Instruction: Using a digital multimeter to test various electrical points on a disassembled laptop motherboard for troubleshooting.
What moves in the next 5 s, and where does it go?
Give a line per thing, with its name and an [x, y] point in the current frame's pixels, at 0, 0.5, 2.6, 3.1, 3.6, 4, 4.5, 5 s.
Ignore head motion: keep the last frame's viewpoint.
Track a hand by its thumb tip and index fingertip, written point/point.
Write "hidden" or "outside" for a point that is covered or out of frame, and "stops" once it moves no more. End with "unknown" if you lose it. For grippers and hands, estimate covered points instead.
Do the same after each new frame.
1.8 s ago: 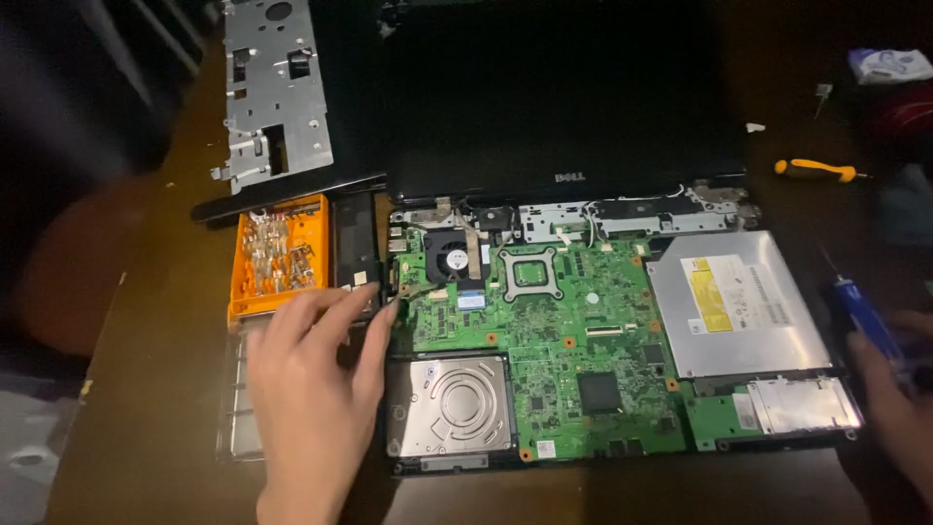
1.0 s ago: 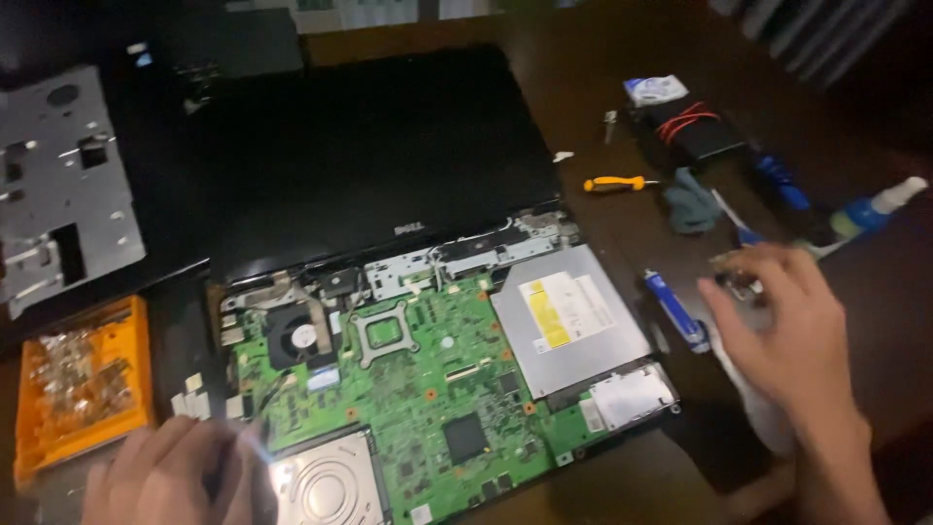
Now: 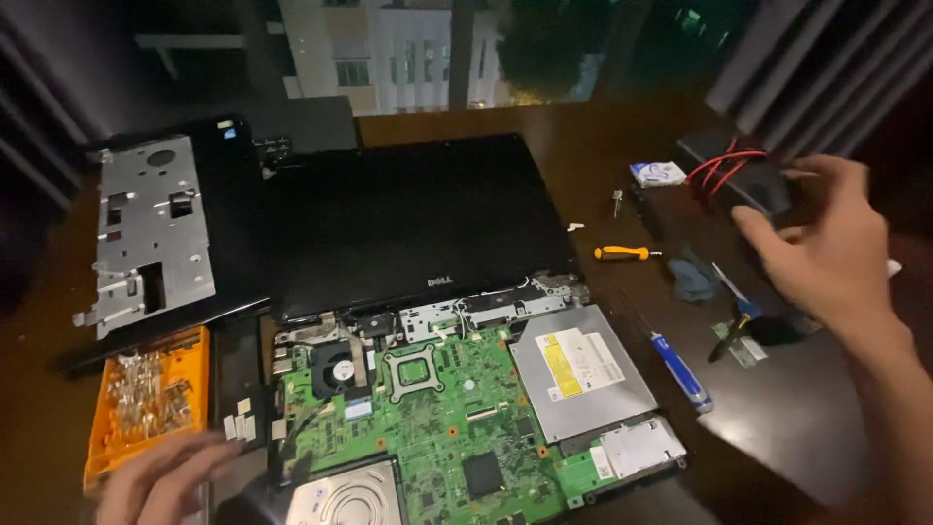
black digital multimeter: [736, 174] [530, 418] [157, 425] [254, 426] [457, 434] [480, 432] [461, 432] [458, 448]
red test probe with lead: hidden [557, 504] hidden hidden outside [556, 483] [543, 497] [531, 482]
black test probe with lead: hidden [584, 495] hidden hidden hidden hidden [561, 524] [550, 510]
left hand: [231, 470]/[241, 451] [498, 487]/[499, 383] [93, 464]/[132, 421] [95, 494]/[192, 382] [386, 495]/[430, 368] [461, 506]/[457, 375] [415, 513]/[431, 379] [464, 474]/[421, 400]
right hand: [753, 218]/[812, 163] [640, 426]/[556, 381] unknown

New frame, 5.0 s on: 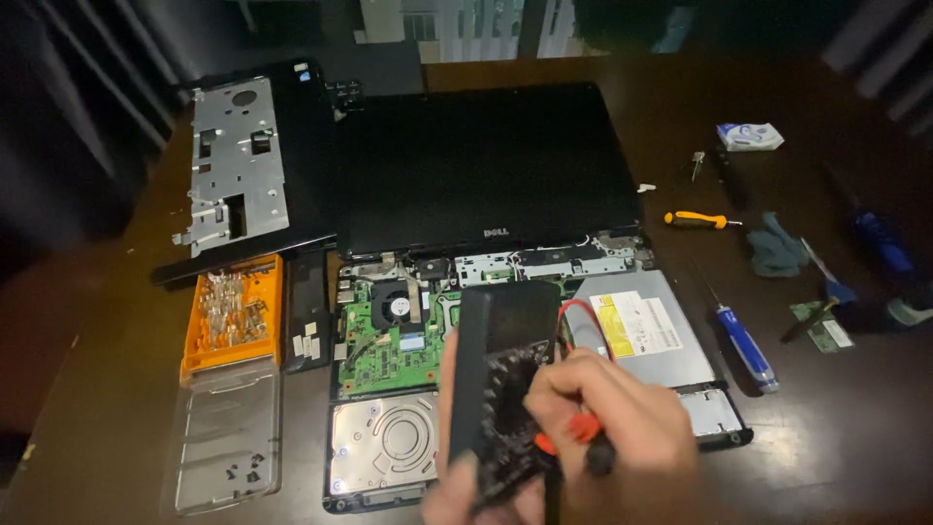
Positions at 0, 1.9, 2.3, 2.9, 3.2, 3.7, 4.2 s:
black digital multimeter: [504, 391] [404, 402] [440, 410] [415, 403] [406, 417] [413, 411] [415, 408]
red test probe with lead: [580, 429] hidden hidden [675, 425] [645, 447] hidden hidden
black test probe with lead: [599, 458] hidden hidden [710, 398] [666, 426] hidden hidden
left hand: [510, 415]/[469, 342] [368, 406]/[345, 410] [482, 499]/[458, 404] [517, 495]/[462, 401] [600, 476]/[615, 467] [491, 482]/[465, 417] [524, 465]/[493, 391]

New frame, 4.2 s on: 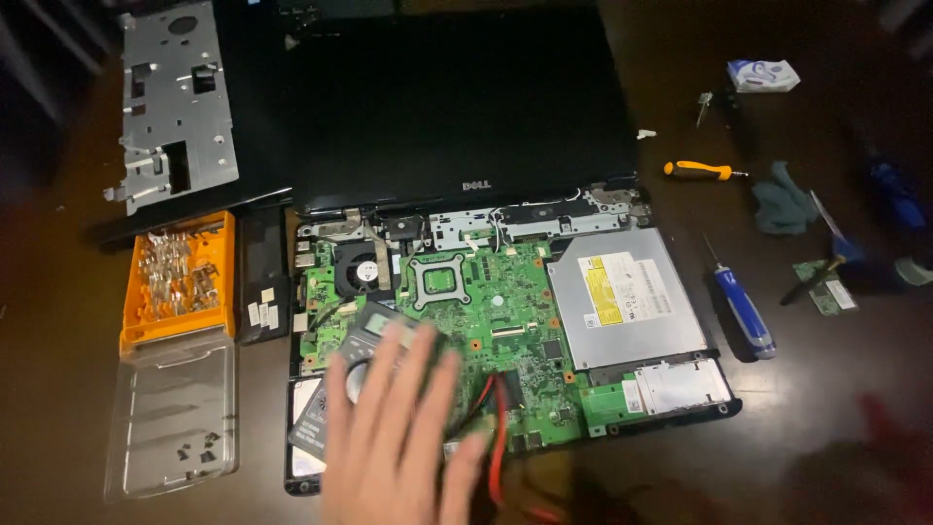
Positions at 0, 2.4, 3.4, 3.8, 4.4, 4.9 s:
black digital multimeter: [362, 382] [385, 402] stops
red test probe with lead: hidden [342, 486] [536, 492] [542, 494] [546, 484] [551, 475]
black test probe with lead: hidden hidden [647, 462] [659, 493] [643, 475] [640, 494]
left hand: [490, 437]/[457, 358] [338, 524]/[420, 475] [511, 523]/[531, 488] [515, 516]/[542, 482] unknown

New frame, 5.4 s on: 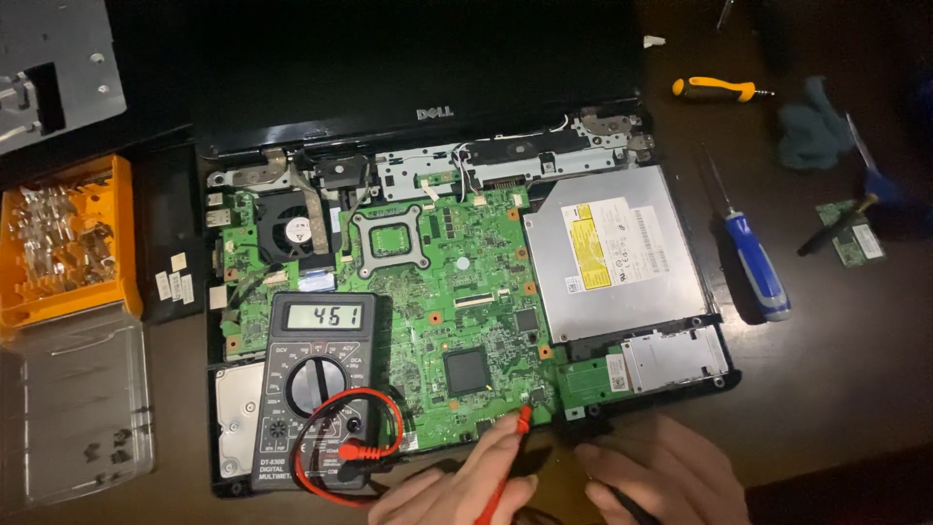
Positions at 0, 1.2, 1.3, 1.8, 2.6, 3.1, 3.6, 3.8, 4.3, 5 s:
black test probe with lead: [618, 491] [625, 487] [625, 487] [624, 482] [624, 481] [625, 482] [626, 476] [627, 470] stops
right hand: [573, 480]/[587, 458] [587, 470]/[591, 454] [589, 471]/[591, 453] [585, 468]/[586, 448] [589, 472]/[586, 450] [589, 471]/[588, 450] [594, 462]/[593, 445] [608, 472]/[592, 441] [606, 462]/[590, 433] [604, 470]/[589, 440]

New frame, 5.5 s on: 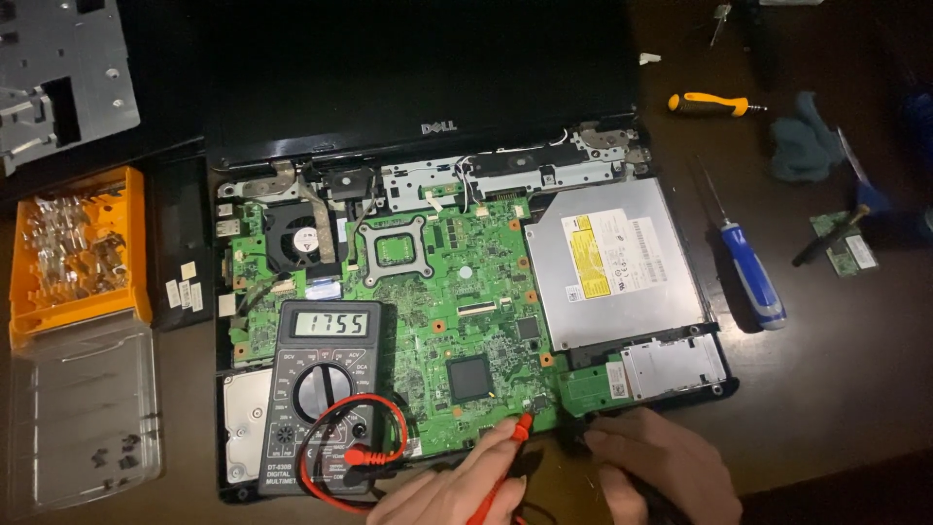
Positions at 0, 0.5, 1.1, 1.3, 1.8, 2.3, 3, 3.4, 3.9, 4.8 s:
black test probe with lead: [624, 471] [623, 471] [621, 471] [621, 471] [623, 471] [625, 460] [636, 445] stops
left hand: [503, 483]/[498, 447] [504, 485]/[499, 449] [502, 483]/[500, 452] [503, 481]/[500, 449] [503, 482]/[500, 451] [506, 478]/[504, 453] [519, 474]/[512, 459] [515, 472]/[507, 471] [516, 472]/[509, 462] [516, 476]/[509, 463]
right hand: [606, 474]/[587, 445] [608, 476]/[587, 444] [609, 473]/[587, 439] [603, 476]/[588, 445] [598, 472]/[589, 444] [617, 471]/[596, 439] [618, 445]/[594, 430] [616, 442]/[595, 433] [615, 449]/[592, 433] [611, 449]/[592, 433]

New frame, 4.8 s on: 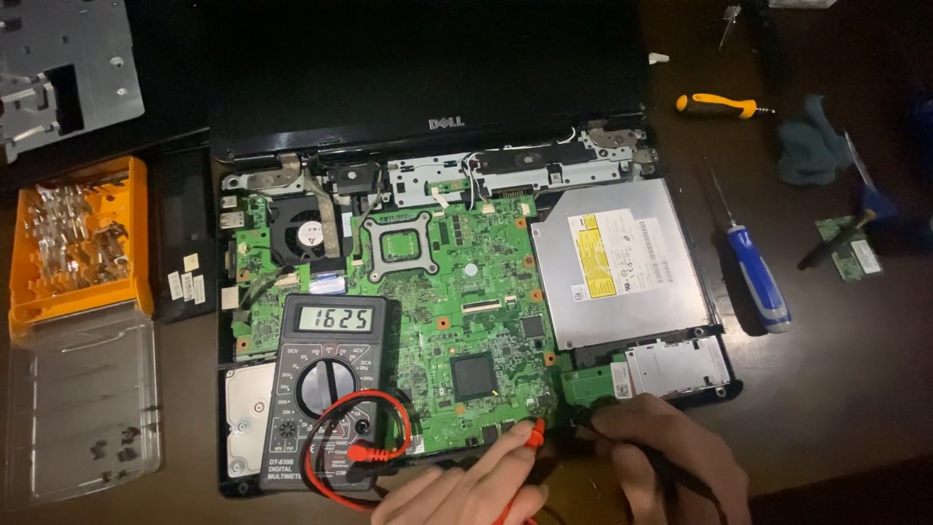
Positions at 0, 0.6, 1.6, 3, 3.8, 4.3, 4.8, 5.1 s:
red test probe with lead: [522, 468] [522, 468] [522, 468] [506, 435] [481, 468] [484, 473] [476, 455] [476, 455]
black test probe with lead: [641, 451] [641, 450] [638, 451] [611, 461] [573, 480] [591, 483] [570, 471] [570, 471]
left hand: [519, 474]/[511, 461] [516, 471]/[511, 463] [518, 471]/[511, 459] [502, 472]/[500, 448] [451, 472]/[469, 465] [460, 475]/[470, 495] [495, 488]/[490, 481] [497, 485]/[491, 473]
right hand: [616, 449]/[597, 433] [616, 447]/[596, 434] [613, 451]/[594, 432] [575, 463]/[576, 436] [544, 510]/[551, 479] [563, 487]/[560, 462] [548, 484]/[536, 452] [549, 481]/[533, 449]

